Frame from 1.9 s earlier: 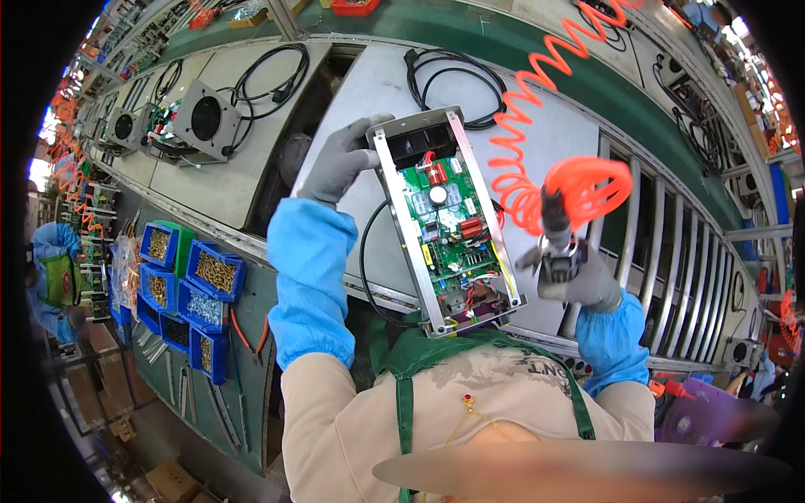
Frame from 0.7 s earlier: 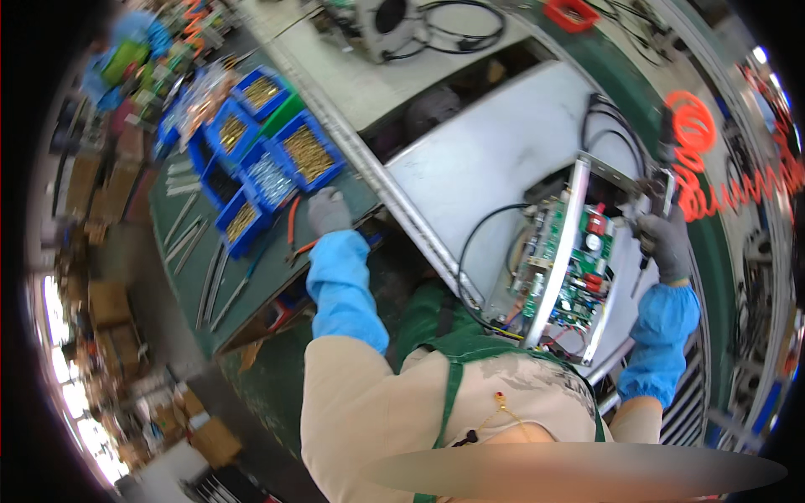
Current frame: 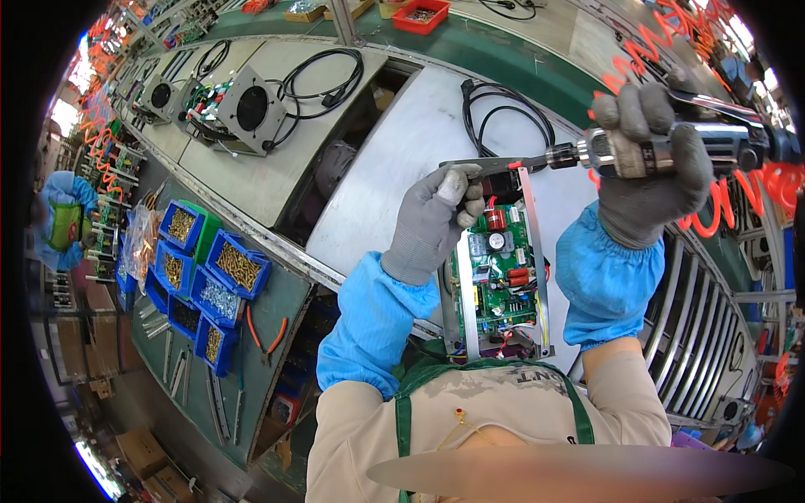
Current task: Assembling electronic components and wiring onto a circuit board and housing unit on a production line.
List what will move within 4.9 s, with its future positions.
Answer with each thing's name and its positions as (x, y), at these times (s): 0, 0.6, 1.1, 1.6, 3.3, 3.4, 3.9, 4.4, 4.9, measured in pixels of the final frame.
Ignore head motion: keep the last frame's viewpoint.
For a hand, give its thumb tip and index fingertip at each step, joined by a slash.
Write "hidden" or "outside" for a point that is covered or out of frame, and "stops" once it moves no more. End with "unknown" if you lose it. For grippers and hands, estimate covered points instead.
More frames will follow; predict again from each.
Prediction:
pneumatic screwdriver with orange coiled hose: (660, 150) (681, 169) (683, 169) (668, 159) (600, 89) (600, 89) (606, 86) (584, 140) (581, 135)
left hand: (454, 171)/(478, 173) (482, 175)/(501, 176) (512, 191)/(500, 168) (513, 191)/(499, 168) (270, 285)/(267, 297) (269, 285)/(266, 297) (336, 236)/(337, 230) (411, 201)/(435, 208) (417, 190)/(442, 191)
right hand: (696, 146)/(679, 70) (710, 170)/(698, 102) (675, 154)/(679, 107) (612, 139)/(630, 101) (575, 80)/(558, 47) (577, 79)/(560, 48) (585, 74)/(566, 60) (621, 133)/(568, 31) (615, 127)/(561, 38)

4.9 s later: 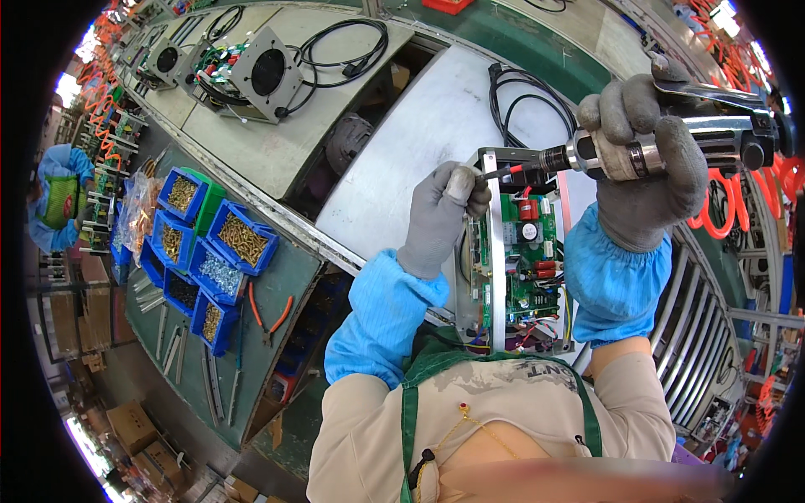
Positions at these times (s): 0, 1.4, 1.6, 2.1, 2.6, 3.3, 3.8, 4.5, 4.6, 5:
open metal chassis with circuit board and power cord: (519, 251) (514, 250) (516, 251) (519, 254) (518, 262) (576, 268) (709, 399) stops
pneumatic screwdriver with orange coiled hose: (657, 148) (564, 53) (569, 58) (557, 59) (542, 61) (744, 327) (733, 432) (711, 447) (708, 430) (613, 333)
white work pallet: (415, 151) (415, 151) (415, 151) (415, 151) (415, 151) (475, 213) (503, 211) (694, 370) stops
left hand: (459, 172)/(479, 175) (490, 167)/(486, 154) (490, 168)/(485, 153) (480, 181)/(475, 158) (442, 336)/(451, 312) (493, 280)/(502, 266) (351, 223)/(343, 216) (535, 336)/(535, 331) (484, 268)/(484, 261) (264, 103)/(259, 102)
right hand: (689, 150)/(650, 53) (499, 62)/(496, 47) (519, 55)/(513, 37) (521, 52)/(512, 39) (530, 40)/(518, 24) unknown

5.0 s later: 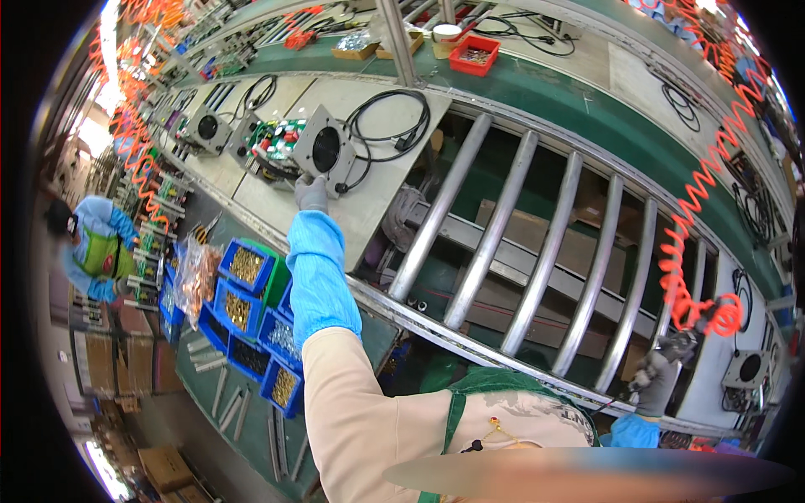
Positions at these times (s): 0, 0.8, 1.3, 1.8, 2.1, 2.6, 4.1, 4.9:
open metal chassis with circuit board and purple front panel: (299, 150) (419, 201) (619, 291) (619, 291) (619, 291) (610, 290) stops
pneumatic screwdriver with orange coiled hose: (667, 356) (615, 429) stops
grey-beige work pallet: (340, 182) (441, 225) (552, 265) stops
left hand: (320, 177)/(314, 175) (484, 284)/(472, 269) (543, 460)/(541, 452) (558, 364)/(555, 355) (541, 347)/(533, 344) (550, 303)/(542, 296) (601, 304)/(591, 267) (558, 329)/(559, 296)
right hand: (657, 358)/(660, 345) (609, 406)/(624, 403) (595, 422)/(606, 416) (578, 438)/(581, 434) (611, 298)/(614, 290) (598, 277)/(597, 265) (606, 239)/(603, 231) (588, 265)/(587, 255)

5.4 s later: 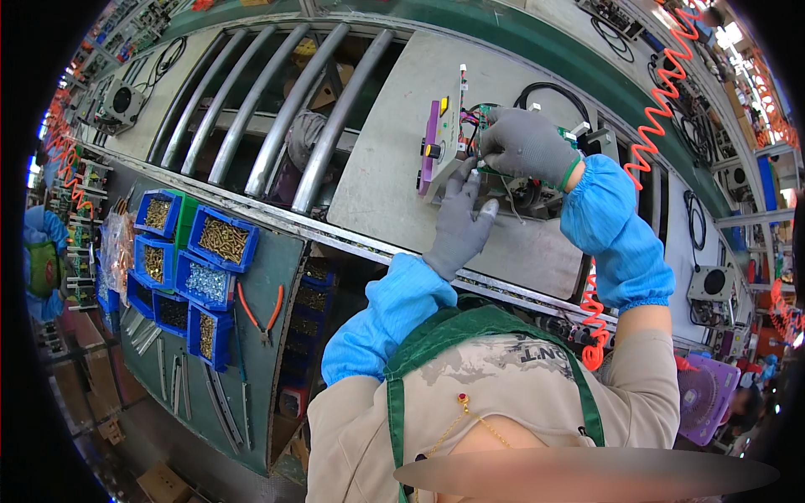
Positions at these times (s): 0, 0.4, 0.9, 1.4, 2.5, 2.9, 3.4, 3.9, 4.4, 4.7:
left hand: (491, 203)/(478, 166) (492, 205)/(481, 167) (484, 208)/(477, 174) (480, 210)/(468, 169) (480, 185)/(474, 188) (470, 181)/(464, 175) (480, 188)/(475, 182) (484, 186)/(489, 183) stops
right hand: (495, 159)/(491, 153) (489, 162)/(486, 153) (474, 163)/(471, 153) (483, 171)/(475, 155) (486, 166)/(473, 156) (484, 171)/(477, 163) (495, 139)/(488, 133) (501, 141)/(494, 131) (488, 146)/(487, 127) (490, 144)/(485, 124)

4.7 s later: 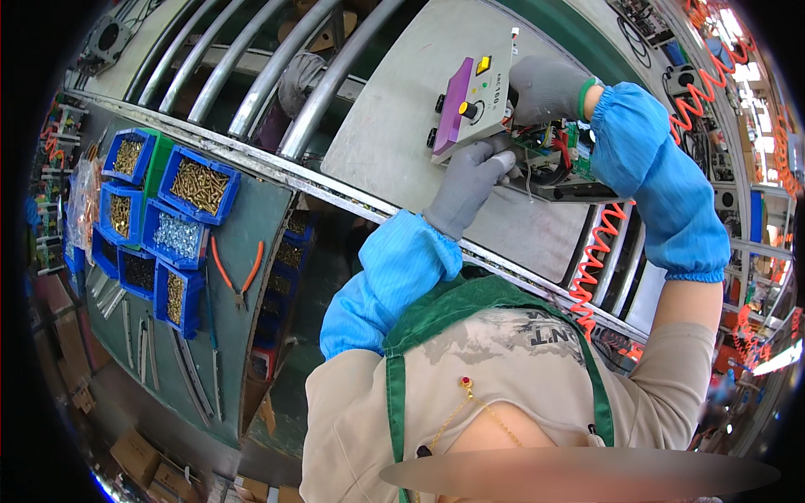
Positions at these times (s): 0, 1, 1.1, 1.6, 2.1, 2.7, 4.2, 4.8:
pneumatic screwdriver with orange coiled hose: hidden hidden hidden hidden (547, 308) (545, 301) (434, 270) (441, 277)
small brass screw: hidden hidden hidden hidden hidden hidden (344, 164) (331, 150)
left hand: (509, 159)/(514, 156) (492, 163)/(494, 160) (491, 183)/(492, 178) (473, 204)/(474, 200) (527, 207)/(557, 184) (513, 281)/(526, 257) (328, 162)/(335, 151) (351, 177)/(349, 170)
right hand: (521, 115)/(517, 93) (527, 226)/(532, 208) (518, 212)/(525, 201) (528, 271)/(538, 269) (536, 320)/(555, 300) (553, 324)/(566, 306) (452, 308)/(438, 224) (461, 312)/(447, 226)

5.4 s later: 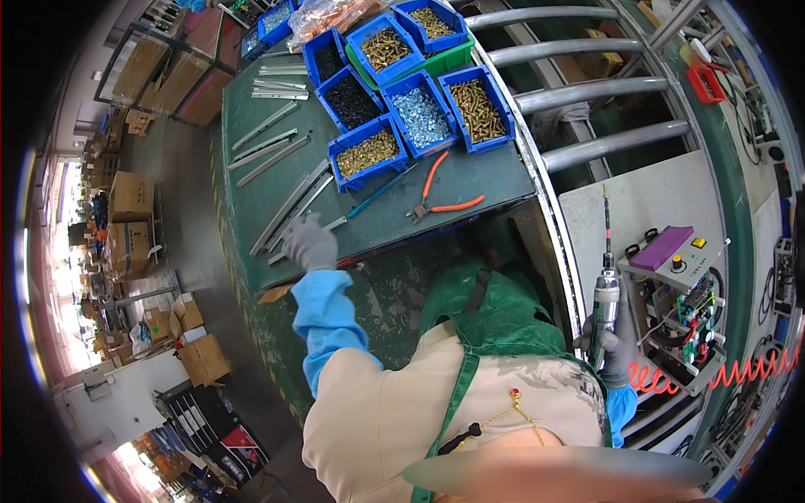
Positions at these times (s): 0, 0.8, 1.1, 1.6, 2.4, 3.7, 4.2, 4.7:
pneumatic screwdriver with orange coiled hose: (605, 308) (638, 387) (628, 407) (634, 432) (628, 463) (619, 464) (615, 438) (618, 424)
long metal support rail: (306, 241) (593, 245) (603, 250) (597, 253) (610, 301) (687, 319) stops
small brass screw: (605, 190) (693, 290) (712, 321) (712, 365) (704, 424) (701, 423) (685, 382) (684, 367)
left hand: (327, 224)/(323, 218) (586, 226)/(588, 221) (568, 262)/(573, 250) (590, 250)/(594, 246) (620, 304)/(612, 303) (687, 332)/(695, 334) stops
right hand: (603, 335)/(616, 281) (629, 413)/(654, 371) (618, 428)/(643, 395) (616, 453)/(644, 425) (615, 485)/(635, 459) (600, 479)/(633, 457) (593, 455)/(629, 428) (598, 435)/(633, 415)

